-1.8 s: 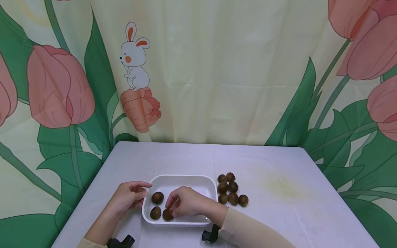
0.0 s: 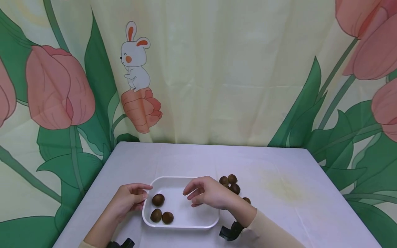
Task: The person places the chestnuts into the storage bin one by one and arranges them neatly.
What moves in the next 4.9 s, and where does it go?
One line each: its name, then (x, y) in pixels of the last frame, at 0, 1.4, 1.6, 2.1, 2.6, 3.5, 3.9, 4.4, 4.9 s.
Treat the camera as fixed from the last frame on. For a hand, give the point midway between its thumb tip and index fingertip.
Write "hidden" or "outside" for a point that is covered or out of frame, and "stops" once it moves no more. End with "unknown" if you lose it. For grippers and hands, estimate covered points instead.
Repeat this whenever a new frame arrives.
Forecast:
brown chestnut: (246, 201) (246, 201) (246, 201) (246, 201) (245, 203) (246, 203) (245, 203) (236, 200) (224, 192)
right hand: (190, 198) (240, 196) (244, 196) (249, 198) (247, 202) (247, 205) (246, 204) (238, 202) (225, 194)

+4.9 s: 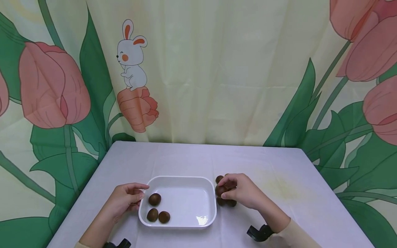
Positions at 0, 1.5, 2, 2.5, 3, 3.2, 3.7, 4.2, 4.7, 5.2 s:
brown chestnut: (221, 192) (187, 179) (175, 183) (167, 191) (167, 199) (168, 200) stops
right hand: (221, 193) (186, 180) (175, 185) (167, 193) (168, 200) stops

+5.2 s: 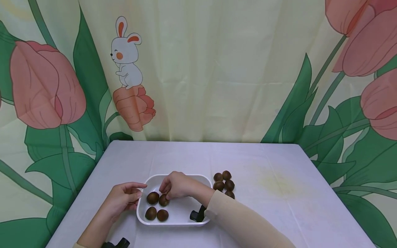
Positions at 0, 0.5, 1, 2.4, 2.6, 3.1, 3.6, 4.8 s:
right hand: (166, 198) (168, 195) (175, 191) (214, 194) (220, 194) (233, 194) (237, 196) (233, 204)

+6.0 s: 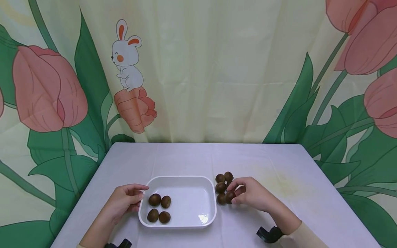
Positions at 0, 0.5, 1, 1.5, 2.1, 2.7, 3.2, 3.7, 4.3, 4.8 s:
brown chestnut: (231, 198) (220, 190) (203, 189) (191, 194) (181, 203) (178, 212) stops
right hand: (232, 199) (222, 192) (205, 190) (193, 195) (183, 204) (180, 213) (179, 213) (179, 212) (184, 203) (193, 194)

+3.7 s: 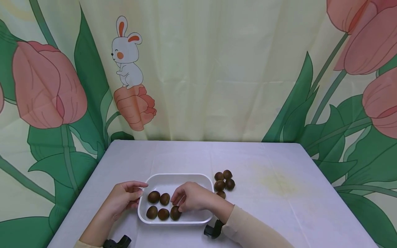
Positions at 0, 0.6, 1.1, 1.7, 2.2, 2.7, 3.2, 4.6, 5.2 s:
right hand: (178, 209) (183, 200) (192, 192) (210, 184) (220, 185) (225, 191) (224, 197) (225, 199) (219, 190)

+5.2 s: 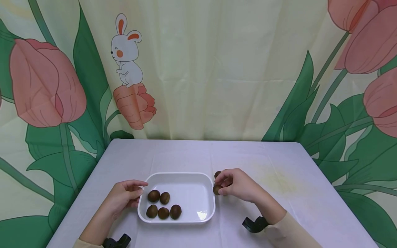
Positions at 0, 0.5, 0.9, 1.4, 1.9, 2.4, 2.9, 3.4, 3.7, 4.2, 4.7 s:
brown chestnut: (218, 189) (208, 183) (198, 181) (185, 182) (177, 190) (177, 194) (176, 198) stops
right hand: (219, 189) (210, 183) (199, 180) (187, 183) (178, 191) (178, 194) (176, 198) (175, 198) (177, 195) (184, 186) (195, 179)

